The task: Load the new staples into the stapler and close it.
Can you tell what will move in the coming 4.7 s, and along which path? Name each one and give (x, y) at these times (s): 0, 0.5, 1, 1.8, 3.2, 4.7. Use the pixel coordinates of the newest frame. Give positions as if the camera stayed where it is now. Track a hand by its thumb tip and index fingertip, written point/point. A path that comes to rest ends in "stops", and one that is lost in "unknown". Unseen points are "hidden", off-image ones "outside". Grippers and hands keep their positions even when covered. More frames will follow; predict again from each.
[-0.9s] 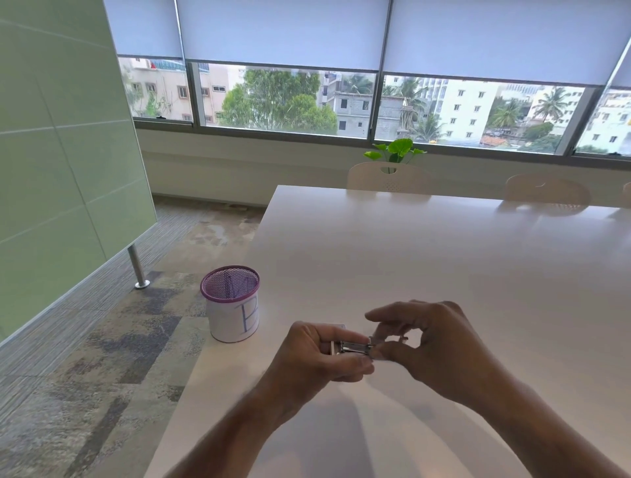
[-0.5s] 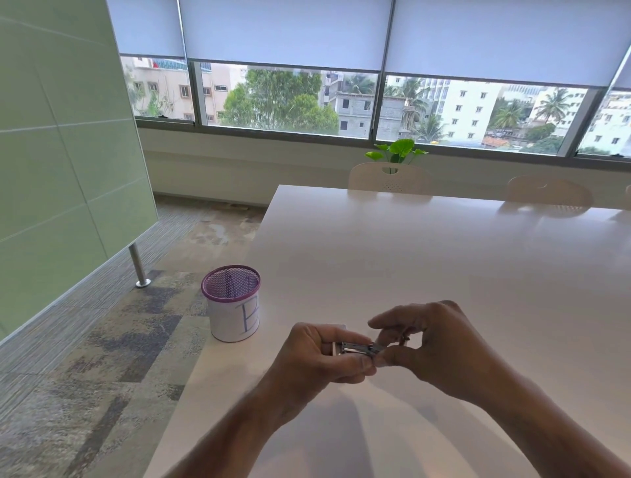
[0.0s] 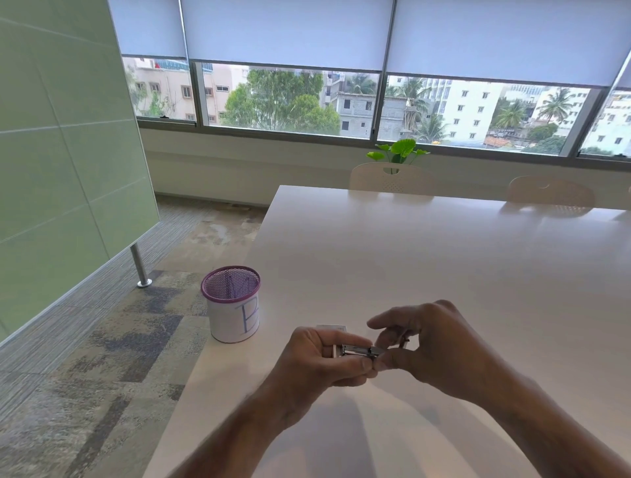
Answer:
small metal stapler: (372, 351) (380, 345) (384, 358) (383, 353) (383, 367) (359, 380)
left hand: (375, 359)/(374, 343) (366, 357)/(367, 339) (372, 379)/(373, 358) (371, 364)/(368, 348) (342, 314)/(375, 332) (338, 305)/(365, 343)
right hand: (374, 362)/(365, 324) (384, 359)/(378, 329) (391, 372)/(394, 350) (394, 367)/(387, 354) (367, 380)/(366, 377) (346, 374)/(341, 384)

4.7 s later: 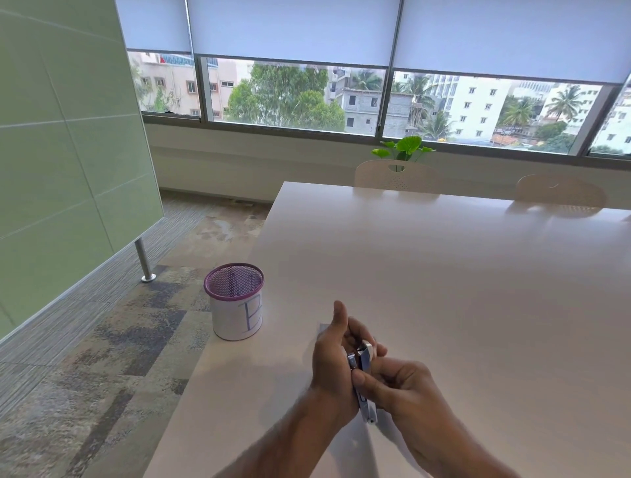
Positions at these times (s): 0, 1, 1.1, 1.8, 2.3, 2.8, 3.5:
small metal stapler: (364, 381) (364, 384) (364, 384) (362, 384) (367, 381) (355, 394) (354, 400)
left hand: (343, 304)/(370, 344) (343, 305)/(370, 345) (344, 306)/(369, 345) (345, 306)/(366, 346) (330, 295)/(368, 325) (341, 338)/(316, 310) (338, 339)/(313, 307)
right hand: (350, 375)/(345, 385) (349, 377)/(344, 390) (348, 378)/(344, 390) (348, 377)/(341, 384) (354, 377)/(347, 376) (341, 393)/(363, 397) (338, 392)/(361, 372)

